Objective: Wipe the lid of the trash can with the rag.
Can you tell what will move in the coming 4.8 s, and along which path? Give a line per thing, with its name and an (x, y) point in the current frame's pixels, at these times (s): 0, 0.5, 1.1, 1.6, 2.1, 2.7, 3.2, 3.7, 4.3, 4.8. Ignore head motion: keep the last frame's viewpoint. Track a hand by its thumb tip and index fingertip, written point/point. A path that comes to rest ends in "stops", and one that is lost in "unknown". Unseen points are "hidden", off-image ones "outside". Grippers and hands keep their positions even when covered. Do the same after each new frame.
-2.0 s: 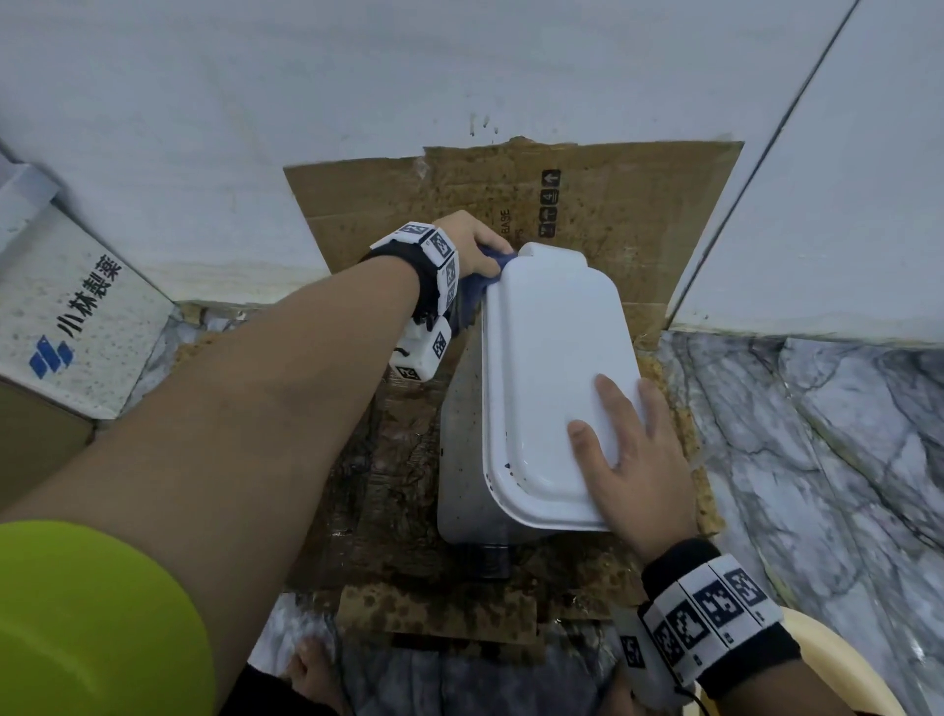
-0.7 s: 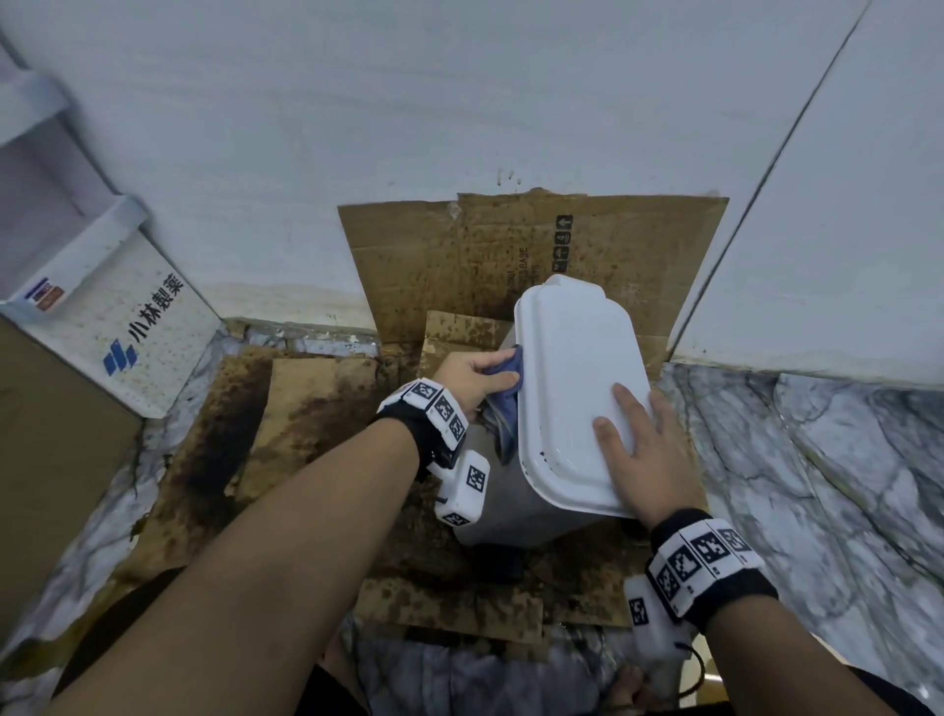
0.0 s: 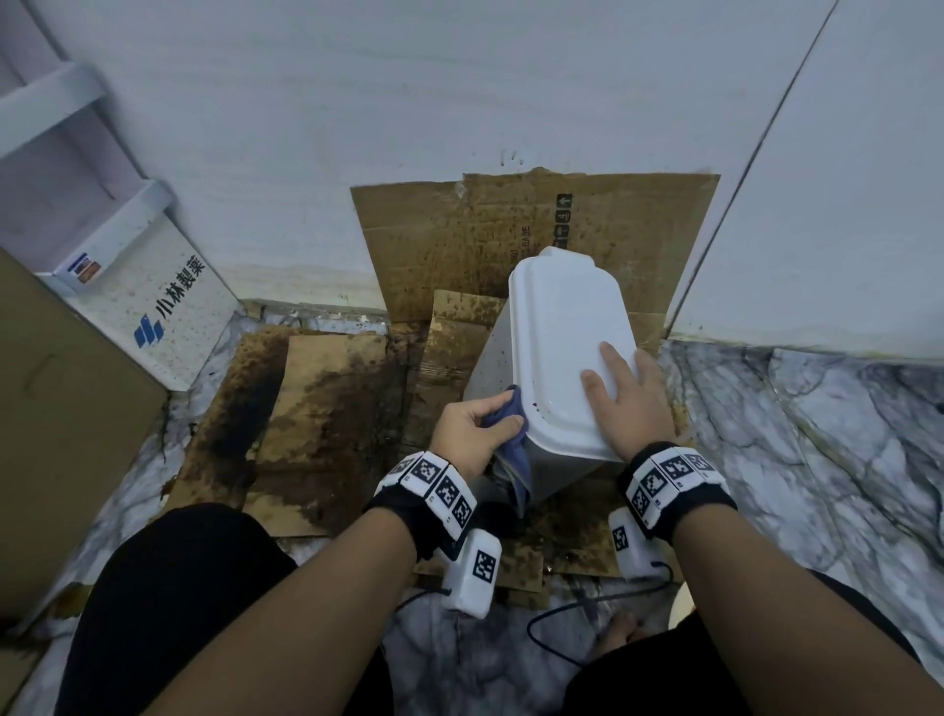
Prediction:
blue rag: (513, 446) (520, 476) (482, 432) (509, 389) (510, 426) (535, 475) (557, 534) (516, 443) (555, 452) (587, 482)
left hand: (516, 424)/(509, 395) (521, 457)/(515, 425) (487, 416)/(486, 388) (525, 378)/(520, 349) (514, 406)/(509, 379) (538, 448)/(519, 423) (561, 498)/(558, 472) (512, 420)/(500, 391) (569, 460)/(534, 421) (592, 497)/(580, 449)
right hand: (589, 371)/(605, 346) (588, 371)/(605, 346) (587, 374)/(603, 347) (581, 373)/(599, 346) (571, 375)/(589, 345) (566, 378)/(589, 346) (575, 383)/(596, 348) stops

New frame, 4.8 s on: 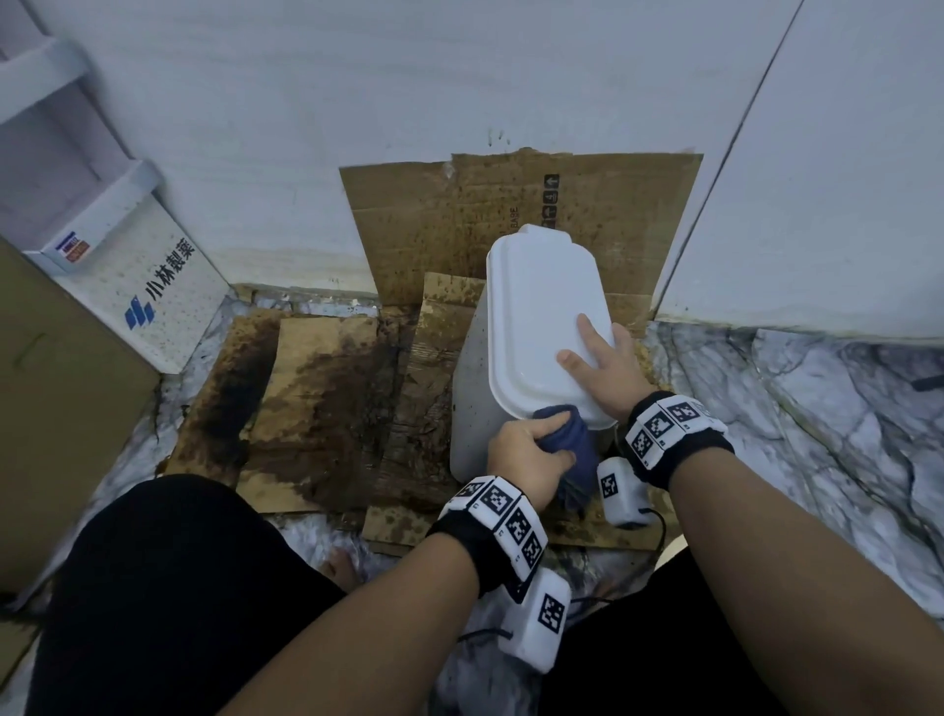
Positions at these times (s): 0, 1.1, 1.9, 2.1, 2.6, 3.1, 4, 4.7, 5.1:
blue rag: (569, 446) (489, 273) (510, 290) (515, 302) (515, 349) (517, 406) (482, 250) (498, 245) (478, 318)
white pedal trash can with lid: (534, 348) (543, 345) (548, 341) (552, 343) (559, 347) (553, 350) (537, 345) (523, 337) (513, 349)
left hand: (574, 459)/(564, 415) (475, 266)/(479, 244) (516, 276)/(515, 256) (518, 292)/(520, 269) (516, 337)/(520, 311) (517, 395)/(518, 366) (484, 230)/(476, 213) (488, 263)/(503, 248) (472, 345)/(483, 315)
right hand: (562, 350)/(583, 318) (587, 354)/(603, 320) (595, 347)/(610, 315) (595, 350)/(611, 319) (593, 350)/(609, 321) (595, 353)/(608, 322) (567, 349)/(586, 316) (537, 343)/(558, 311) (533, 351)/(547, 318)

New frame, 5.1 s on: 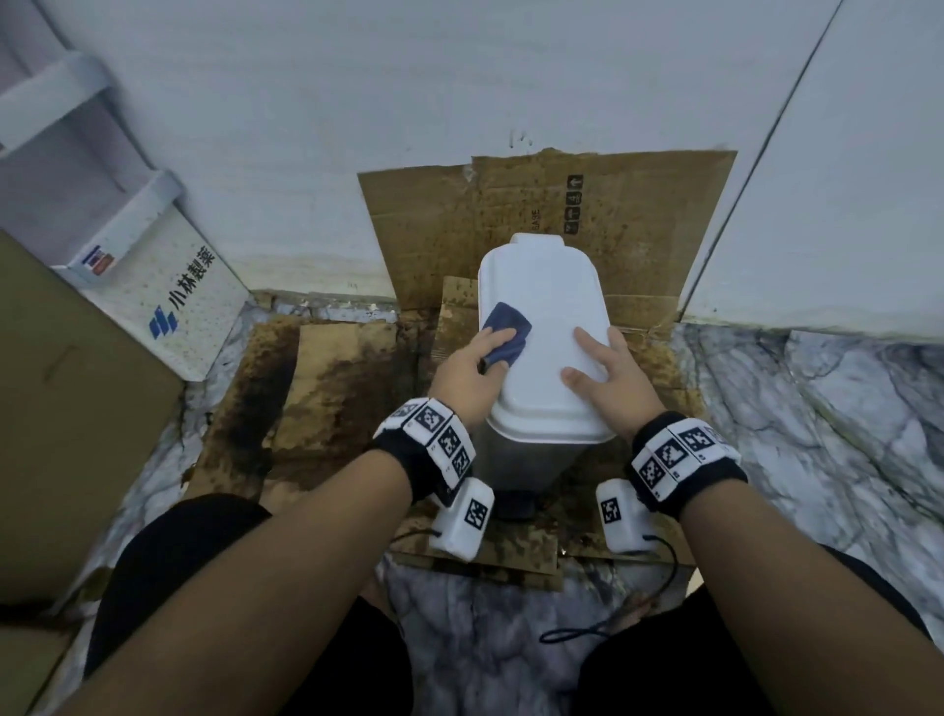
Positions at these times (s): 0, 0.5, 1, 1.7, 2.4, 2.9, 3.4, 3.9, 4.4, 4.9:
blue rag: (506, 332) (489, 430) (541, 442) (495, 447) (467, 437) (479, 421) (436, 396) (490, 400) (577, 356) (597, 350)
white pedal trash can with lid: (541, 363) (526, 367) (520, 364) (519, 369) (519, 370) (520, 367) (533, 367) (571, 367) stops
left hand: (499, 360)/(510, 328) (502, 440)/(475, 408) (550, 454)/(528, 420) (473, 439)/(481, 409) (458, 430)/(459, 421) (463, 398)/(458, 394) (430, 381)/(426, 375) (487, 392)/(458, 372) (584, 363)/(565, 332) (620, 378)/(607, 339)
right hand: (564, 366)/(576, 330) (546, 370)/(560, 330) (546, 375)/(555, 331) (546, 377)/(554, 333) (545, 377)/(553, 333) (543, 377)/(552, 333) (578, 374)/(579, 337) (651, 350)/(655, 383) (649, 336)/(655, 331) (652, 340)/(652, 311)

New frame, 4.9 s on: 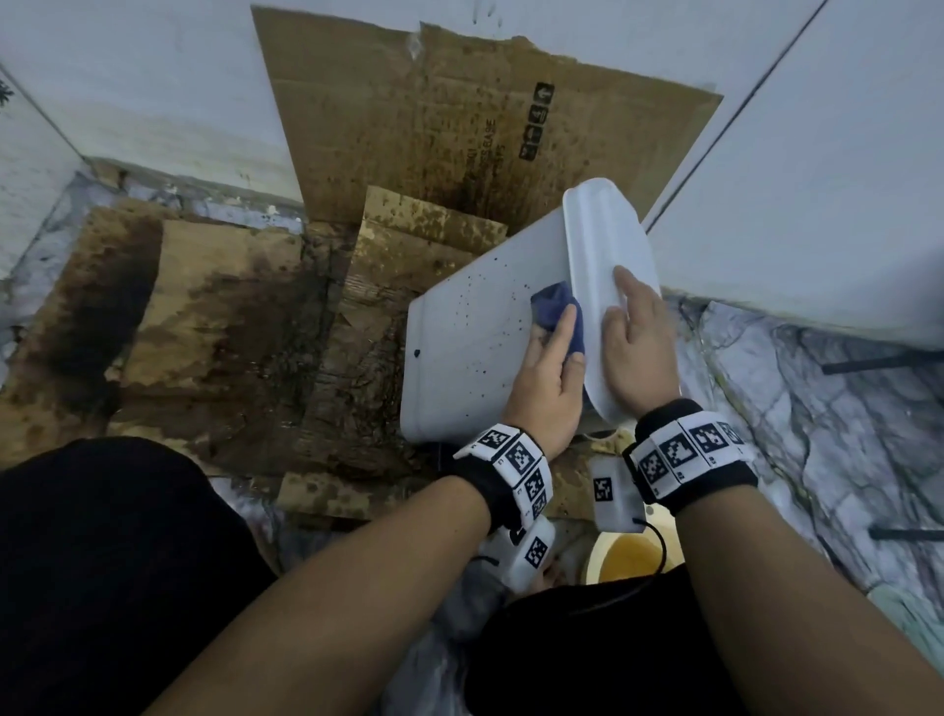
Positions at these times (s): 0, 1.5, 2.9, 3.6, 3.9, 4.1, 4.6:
blue rag: (556, 313) (397, 391) (452, 322) (407, 355) (400, 374) (416, 304) (544, 226)
white pedal trash can with lid: (524, 328) (530, 326) (535, 319) (528, 318) (526, 315) (529, 314) (554, 312)
left hand: (578, 351)/(569, 302) (409, 395)/(414, 405) (457, 340)/(448, 310) (400, 368)/(399, 346) (391, 369)/(396, 362) (414, 303)/(413, 283) (549, 236)/(544, 199)

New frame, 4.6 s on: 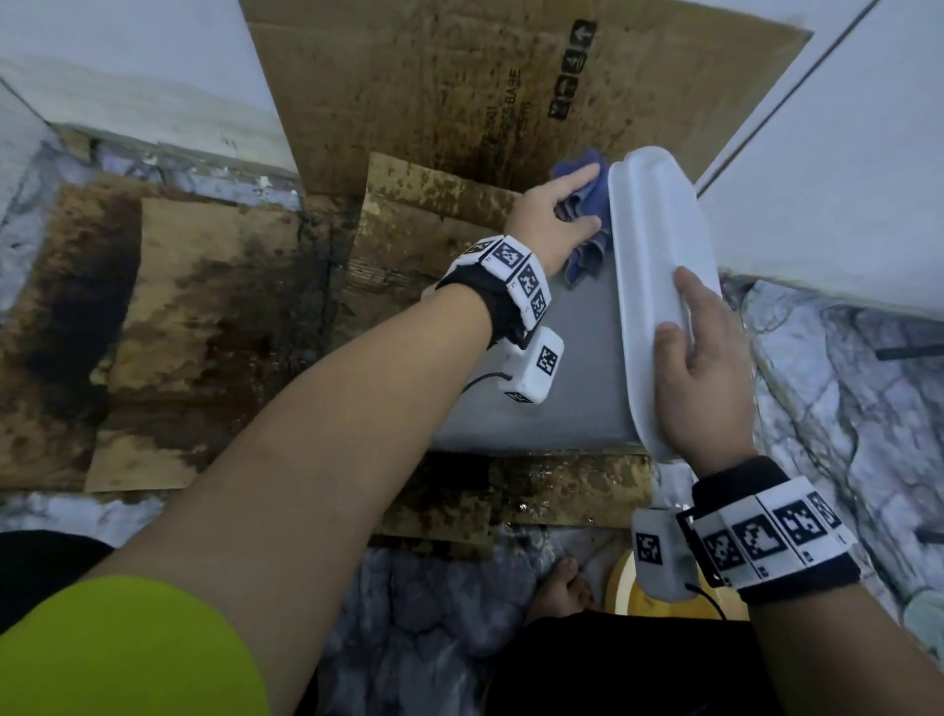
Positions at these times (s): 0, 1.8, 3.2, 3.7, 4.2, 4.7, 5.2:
blue rag: (584, 211) (403, 349) (380, 434) (435, 263) (443, 231) (433, 278) (411, 363)
white pedal trash can with lid: (597, 325) (558, 334) (479, 325) (470, 262) (475, 242) (476, 250) (470, 260)
left hand: (590, 225)/(584, 176) (395, 348)/(397, 333) (384, 448)/(338, 393) (457, 274)/(369, 232) (486, 224)/(369, 194) (456, 278)/(363, 251) (424, 368)/(359, 348)
right hand: (676, 324)/(685, 273) (640, 317)/(656, 263) (493, 341)/(480, 257) (480, 201)/(471, 123) (488, 177)/(485, 105) stops

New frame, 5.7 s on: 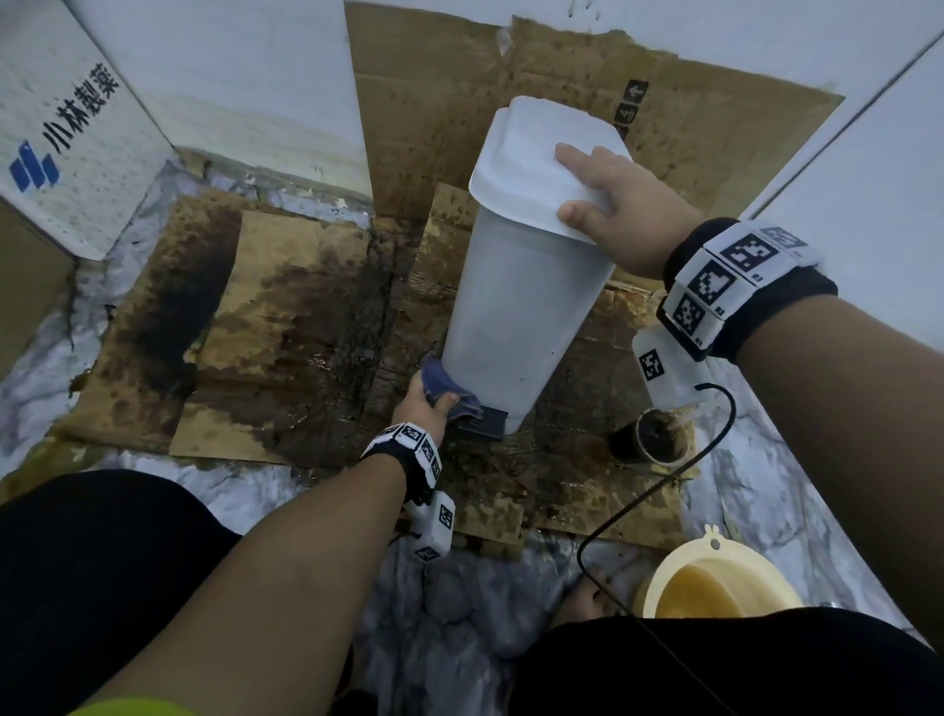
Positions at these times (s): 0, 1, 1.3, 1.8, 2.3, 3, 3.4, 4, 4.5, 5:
blue rag: (448, 388) (464, 266) (514, 244) (567, 255) (528, 322) (481, 387) (451, 384) (525, 459) (533, 403) (433, 443)
left hand: (449, 393)/(425, 369) (475, 280)/(428, 224) (526, 267)/(468, 205) (608, 280)/(530, 236) (575, 337)/(490, 309) (507, 390)/(433, 378) (451, 384)/(430, 375) (531, 458)/(511, 464) (531, 401)/(510, 418) (438, 445)/(414, 426)
right hand: (567, 199)/(566, 148) (557, 183)/(557, 129) (556, 183)/(559, 130) (563, 185)/(564, 132) (558, 180)/(560, 129) (565, 185)/(565, 132) (560, 186)/(561, 134) (555, 172)/(559, 123) (556, 184)/(559, 134) (555, 183)/(558, 132)

